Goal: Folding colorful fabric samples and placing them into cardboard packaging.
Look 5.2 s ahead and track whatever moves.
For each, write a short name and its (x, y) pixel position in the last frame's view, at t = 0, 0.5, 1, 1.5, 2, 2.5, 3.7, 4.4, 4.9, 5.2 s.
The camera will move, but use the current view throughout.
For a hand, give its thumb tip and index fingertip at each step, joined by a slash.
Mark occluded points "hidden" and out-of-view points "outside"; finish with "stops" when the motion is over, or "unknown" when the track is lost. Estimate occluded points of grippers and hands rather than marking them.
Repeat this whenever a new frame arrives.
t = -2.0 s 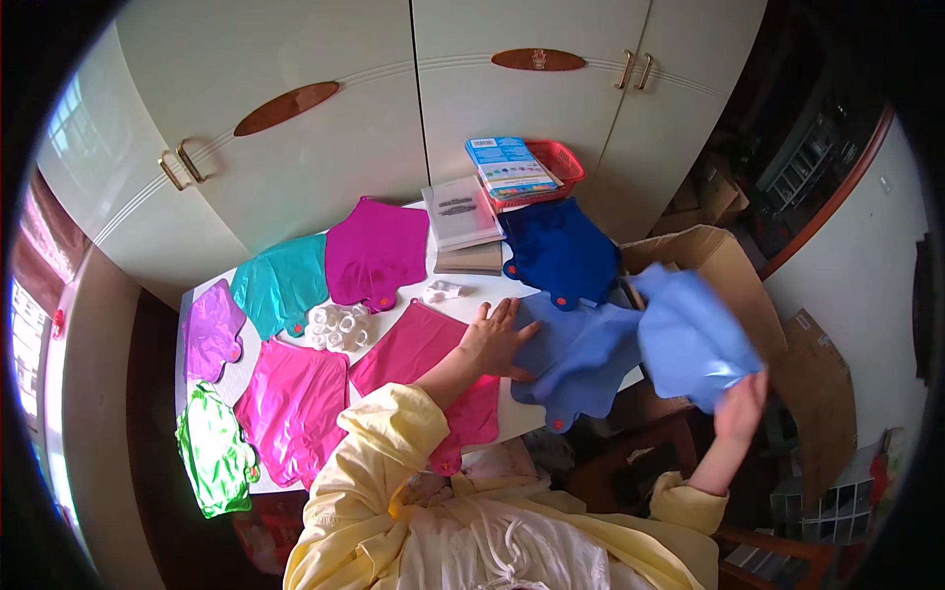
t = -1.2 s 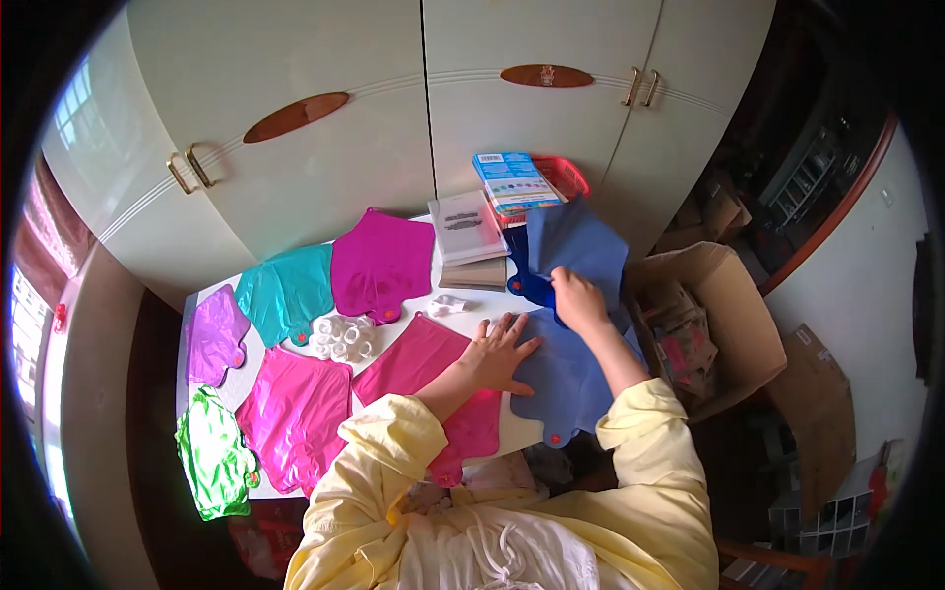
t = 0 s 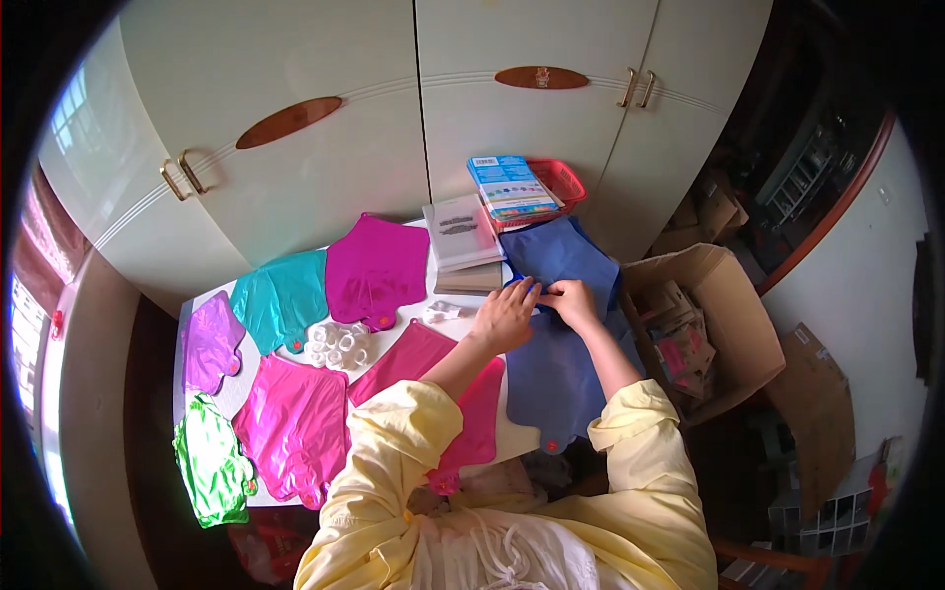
stack of colorful foil balloon sheets with blue top sheet: (561, 261) (579, 261) (669, 141) (396, 226) (381, 259) (378, 257) (272, 252) (282, 290) (278, 288) (272, 265)
left hand: (529, 326)/(535, 283) (537, 334)/(538, 305) (533, 334)/(529, 300) (344, 326)/(344, 310) (310, 306)/(317, 298) (343, 308)/(350, 307) (265, 343)/(270, 337) (266, 348)/(269, 341) (273, 348)/(277, 339) (287, 352)/(290, 335)
right hand: (540, 296)/(546, 294) (606, 258)/(608, 266) (668, 157)/(673, 137) (364, 280)/(371, 282) (362, 309)/(366, 306) (361, 295)/(369, 291) (272, 292)/(279, 295) (282, 338)/(286, 337) (278, 328)/(284, 320) (290, 270)/(294, 267)

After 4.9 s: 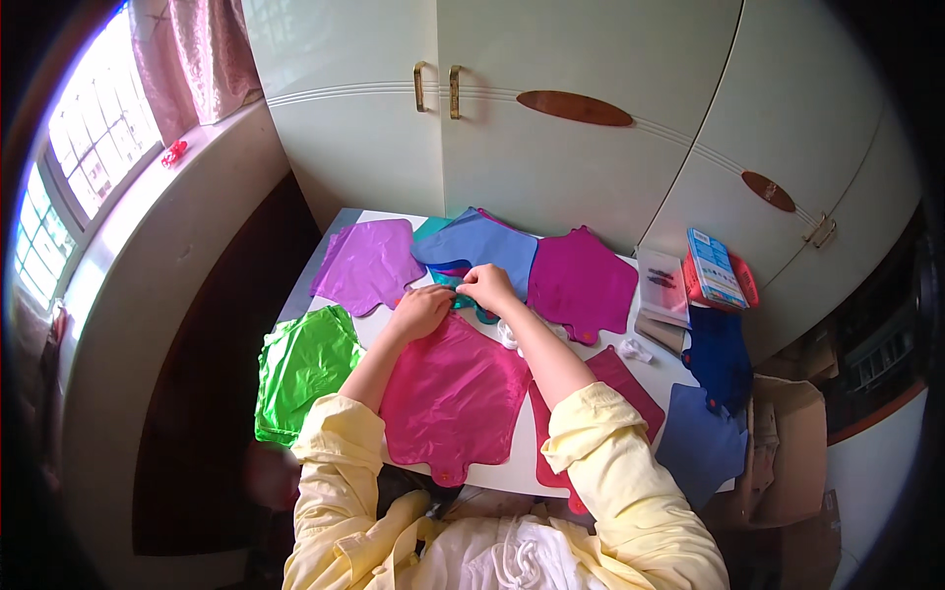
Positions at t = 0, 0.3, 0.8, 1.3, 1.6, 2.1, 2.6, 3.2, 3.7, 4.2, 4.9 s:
stack of colorful foil balloon sheets with blue top sheet: (477, 249) (481, 225) (533, 164) (536, 151) (543, 155) (550, 136) (406, 213) (373, 255) (370, 258) (367, 255) (404, 156)
left hand: (449, 303)/(454, 297) (461, 314)/(469, 300) (467, 317)/(472, 298) (471, 322)/(473, 298) (472, 324)/(473, 298) (473, 325)/(474, 299) (475, 323)/(477, 298) (474, 319)/(475, 289) (440, 348)/(434, 325) (372, 322)/(362, 301) (384, 327)/(378, 301)
right hand: (458, 287)/(466, 282) (497, 239)/(502, 239) (570, 158)/(579, 162) (588, 93)/(597, 101) (600, 83)/(610, 90) (544, 86)/(556, 84) (407, 169)/(411, 162) (381, 301)/(386, 300) (373, 298)/(375, 294) (375, 275)/(382, 273) (455, 108)/(465, 112)

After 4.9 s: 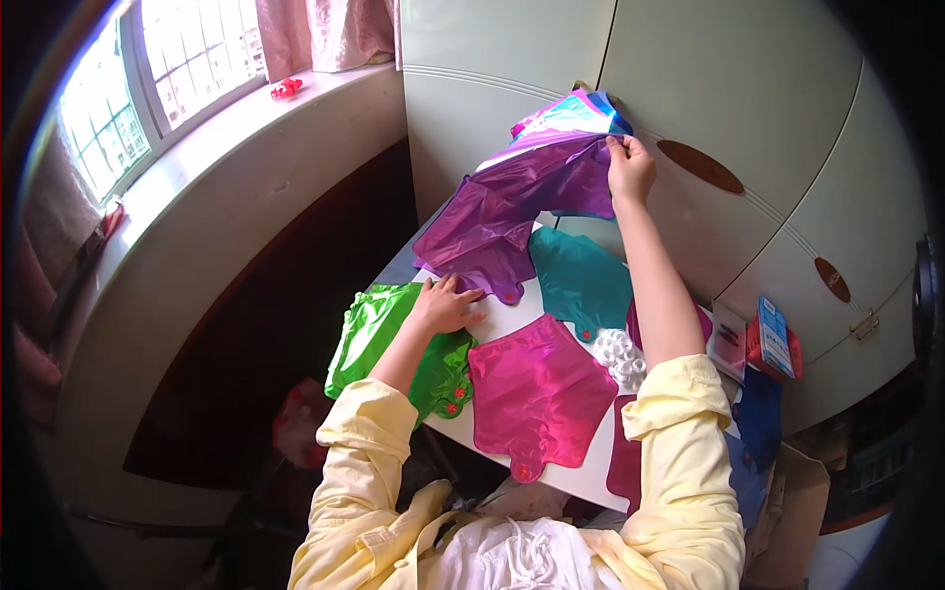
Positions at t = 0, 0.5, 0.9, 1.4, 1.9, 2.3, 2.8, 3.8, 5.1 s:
stack of colorful foil balloon sheets with blue top sheet: (549, 162) (602, 161) (540, 179) (412, 330) (406, 336) (402, 338) (400, 339) (405, 337) (476, 265)
left hand: (484, 316)/(480, 289) (484, 316)/(479, 289) (455, 307)/(441, 279) (386, 387)/(383, 364) (387, 399)/(384, 380) (383, 403)/(384, 380) (383, 404)/(383, 382) (394, 414)/(393, 403) (398, 407)/(374, 374)
right hand: (608, 135)/(614, 140) (647, 145)/(652, 149) (555, 161)/(558, 158) (430, 389)/(423, 390) (438, 398)/(438, 395) (434, 411)/(429, 402) (431, 422)/(431, 408) (418, 394)/(417, 386) (473, 339)/(463, 338)

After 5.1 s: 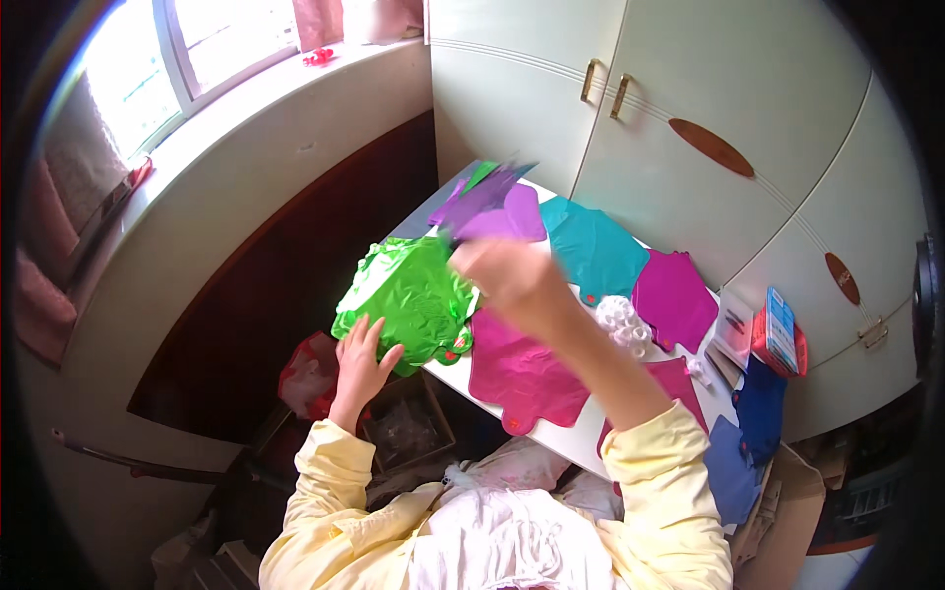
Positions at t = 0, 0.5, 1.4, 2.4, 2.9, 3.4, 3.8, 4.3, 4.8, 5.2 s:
stack of colorful foil balloon sheets with blue top sheet: (480, 199) (432, 356) (591, 434) (639, 422) (625, 436) (634, 445) (626, 442) (623, 439) (629, 432) (631, 435)
left hand: (401, 350)/(382, 317) (403, 402)/(402, 386) (535, 448)/(541, 429) (590, 492)/(598, 490) (589, 498)/(593, 506) (594, 494)/(593, 499) (589, 481)/(589, 499) (589, 466)/(596, 494) (597, 476)/(597, 490) (598, 477)/(598, 495)
right hand: (472, 268)/(463, 264) (432, 457)/(422, 438) (647, 448)/(647, 427) (677, 413)/(696, 389) (667, 443)/(681, 417) (673, 390)/(669, 380) (665, 368)/(666, 377) (657, 374)/(660, 384) (654, 378)/(653, 381) (659, 393)/(661, 376)

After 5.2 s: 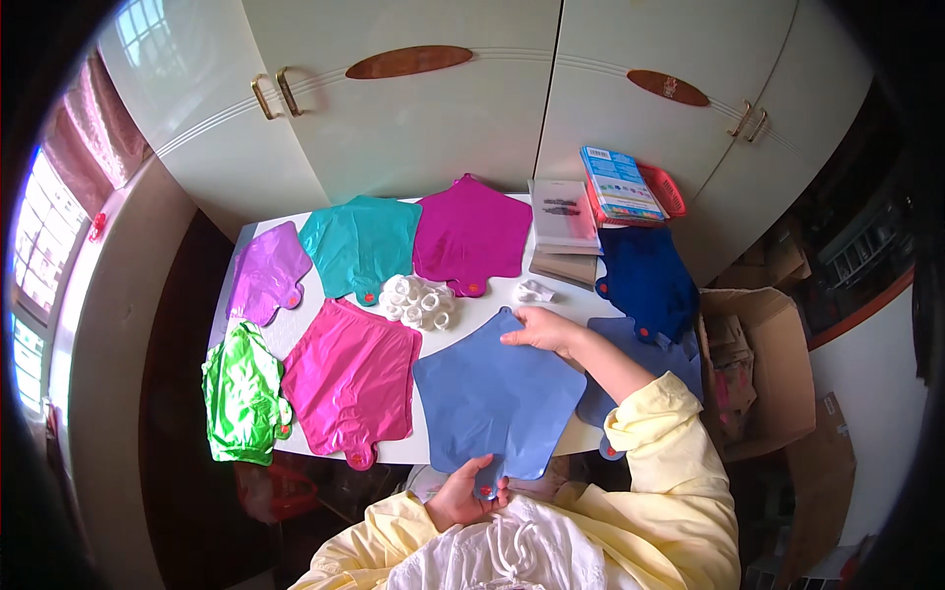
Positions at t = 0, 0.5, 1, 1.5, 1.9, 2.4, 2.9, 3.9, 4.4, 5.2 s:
left hand: (488, 455)/(500, 471) (484, 449)/(505, 470) (485, 449)/(504, 468) (491, 441)/(505, 459) (494, 440)/(507, 459) (476, 445)/(488, 441) (450, 404)/(432, 403) (464, 413)/(443, 402) (505, 455)/(515, 467) (500, 457)/(507, 469)
right hand: (500, 339)/(499, 317) (490, 315)/(499, 316) (495, 309)/(504, 310) (489, 333)/(496, 318) (481, 367)/(488, 336) (482, 357)/(489, 321) (481, 360)/(480, 336) (482, 359)/(468, 338) (484, 357)/(476, 331) (508, 344)/(496, 316)

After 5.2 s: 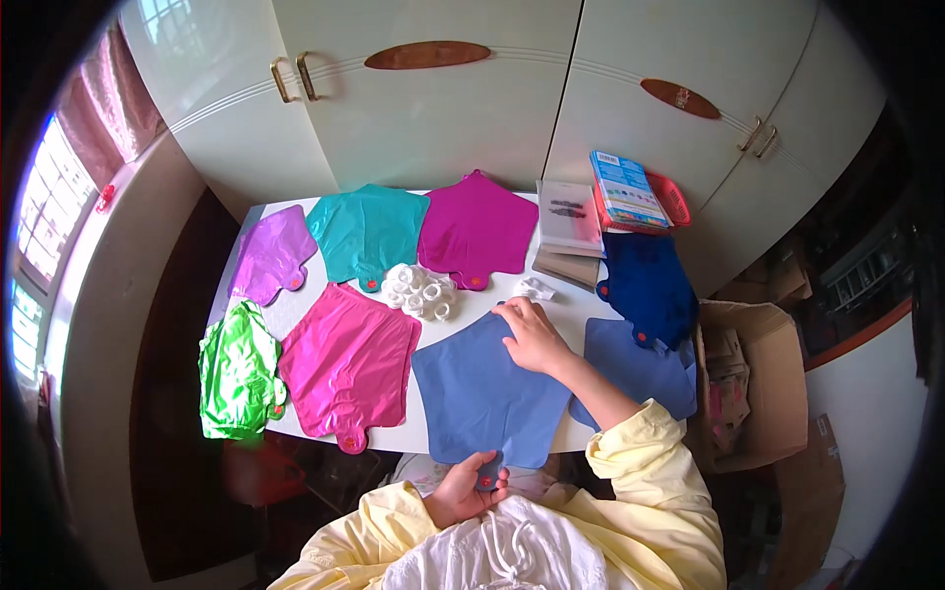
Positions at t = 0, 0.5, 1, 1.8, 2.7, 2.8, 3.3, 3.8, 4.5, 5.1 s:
stack of colorful foil balloon sheets with blue top sheet: (490, 392) (492, 395) (498, 396) (508, 399) (509, 402) (508, 402) (508, 404) (508, 403) (508, 403) (512, 395)
left hand: (491, 451)/(497, 465) (492, 452)/(498, 466) (457, 450)/(470, 451) (463, 415)/(459, 411) (465, 394)/(474, 374) (460, 390)/(472, 366) (472, 397)/(480, 368) (473, 398)/(481, 368) (476, 403)/(480, 361) (475, 403)/(481, 360)
right hand: (507, 339)/(497, 311) (474, 368)/(467, 347) unknown

